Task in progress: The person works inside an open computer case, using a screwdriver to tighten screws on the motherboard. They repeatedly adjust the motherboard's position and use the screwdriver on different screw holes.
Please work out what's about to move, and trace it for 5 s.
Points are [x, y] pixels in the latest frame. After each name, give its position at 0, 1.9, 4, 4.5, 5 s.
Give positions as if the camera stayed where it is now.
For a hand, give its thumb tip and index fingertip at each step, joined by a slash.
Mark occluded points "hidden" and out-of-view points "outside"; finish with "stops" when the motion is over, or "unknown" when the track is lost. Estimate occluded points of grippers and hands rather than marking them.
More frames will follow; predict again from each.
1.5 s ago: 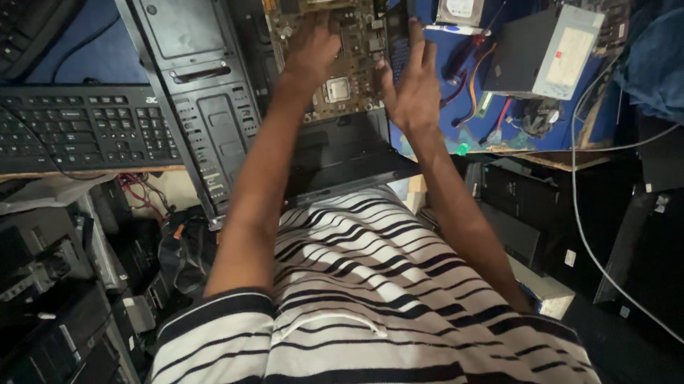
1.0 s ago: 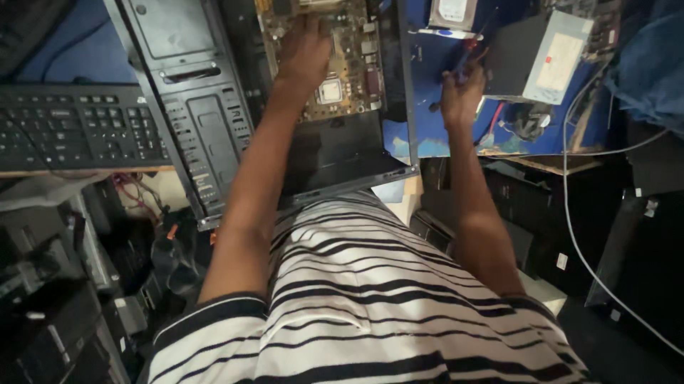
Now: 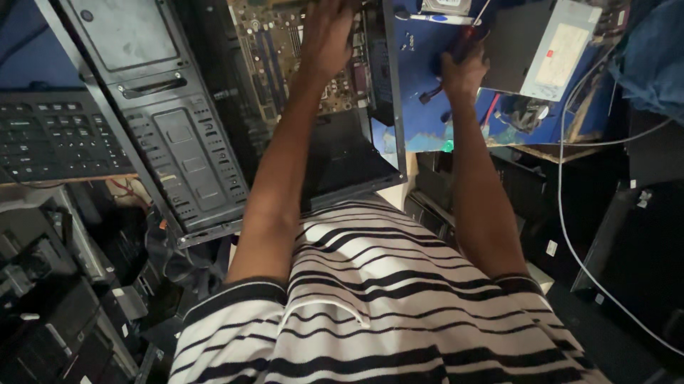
red and blue handled screwdriver: [468, 35] [575, 64] [566, 62] stops
brown motherboard: [299, 51] hidden [317, 65] stops
open black computer case: [235, 77] [235, 77] hidden [261, 91] [266, 85]
right hand: [446, 55]/[475, 37] [561, 94]/[578, 95] unknown

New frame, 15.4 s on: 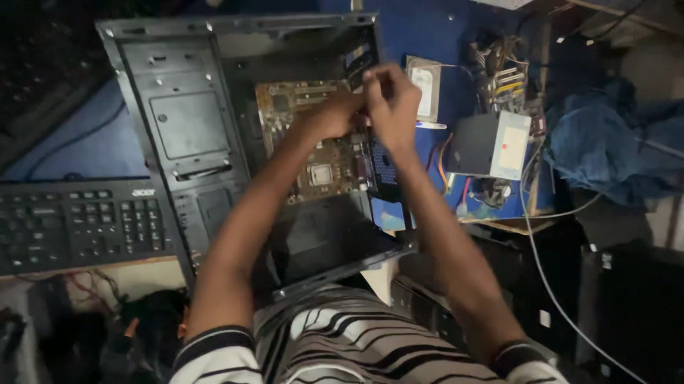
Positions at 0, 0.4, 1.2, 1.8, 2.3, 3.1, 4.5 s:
red and blue handled screwdriver: [369, 98] [374, 110] [377, 112] [374, 119] hidden hidden [374, 128]
left hand: [366, 122]/[368, 117] [363, 128]/[374, 112] [375, 129]/[382, 105] [378, 133]/[385, 112] [366, 128]/[368, 96] [331, 99]/[330, 92] [380, 139]/[384, 120]
right hand: [369, 77]/[368, 81] [361, 91]/[370, 102] [376, 123]/[386, 99] [377, 127]/[379, 105] [372, 119]/[396, 106] [374, 124]/[398, 102] [387, 139]/[401, 123]

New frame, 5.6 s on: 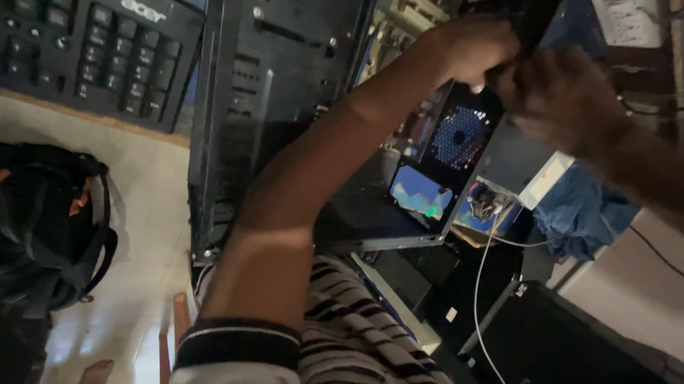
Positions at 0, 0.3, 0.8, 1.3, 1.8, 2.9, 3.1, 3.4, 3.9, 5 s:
red and blue handled screwdriver: [496, 78] [494, 83] [490, 84] [490, 88] [498, 90] [490, 84] [508, 88] [494, 88] hidden [554, 181]
brown motherboard: [401, 66] [401, 66] [401, 66] [401, 66] [401, 66] [401, 66] [401, 66] [401, 66] [401, 66] [363, 71]
left hand: [475, 88]/[497, 64] [471, 91]/[497, 64] [474, 91]/[495, 62] [470, 91]/[491, 65] [473, 100]/[490, 71] [475, 98]/[498, 70] [476, 98]/[496, 74] [472, 105]/[496, 80] [442, 73]/[457, 36] [328, 56]/[311, 42]
right hand: [516, 101]/[533, 83] [510, 97]/[525, 73] [505, 100]/[506, 66] [513, 94]/[504, 75] [509, 86]/[516, 118] [529, 107]/[523, 77] [504, 105]/[527, 77] [497, 104]/[509, 84] [461, 82]/[501, 43] [534, 205]/[544, 205]

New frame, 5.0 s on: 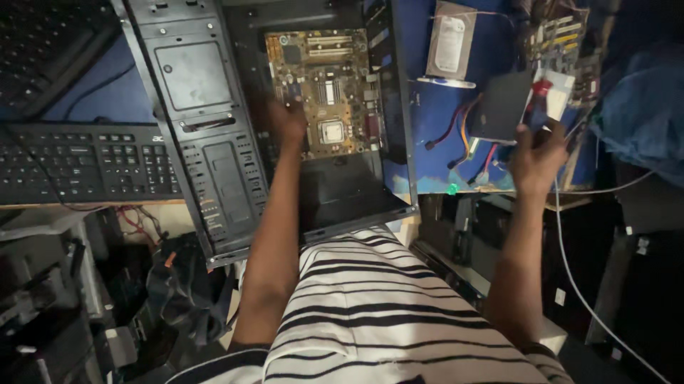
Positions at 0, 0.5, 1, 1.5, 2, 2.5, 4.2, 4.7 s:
red and blue handled screwdriver: [540, 92] [546, 114] [544, 103] [537, 88] [454, 86] stops
brown motherboard: [324, 94] [321, 93] [323, 82] [316, 88] [312, 91] [311, 88] [315, 94] [316, 93]
open black computer case: [273, 109] [273, 109] [273, 109] [273, 109] [257, 106] [256, 105] [257, 109] [266, 112]
left hand: [291, 98]/[276, 95] [289, 102]/[271, 90] [322, 103]/[318, 72] [322, 102]/[322, 69] [319, 102]/[325, 90] [317, 99]/[320, 87] [318, 63]/[308, 53] [306, 130]/[272, 118]
right hand: [521, 126]/[539, 121] [527, 140]/[559, 139] [521, 122]/[550, 125] [485, 103]/[495, 100] [385, 107]/[392, 91] [383, 104]/[389, 96] [386, 96]/[395, 102] [386, 96]/[392, 101]

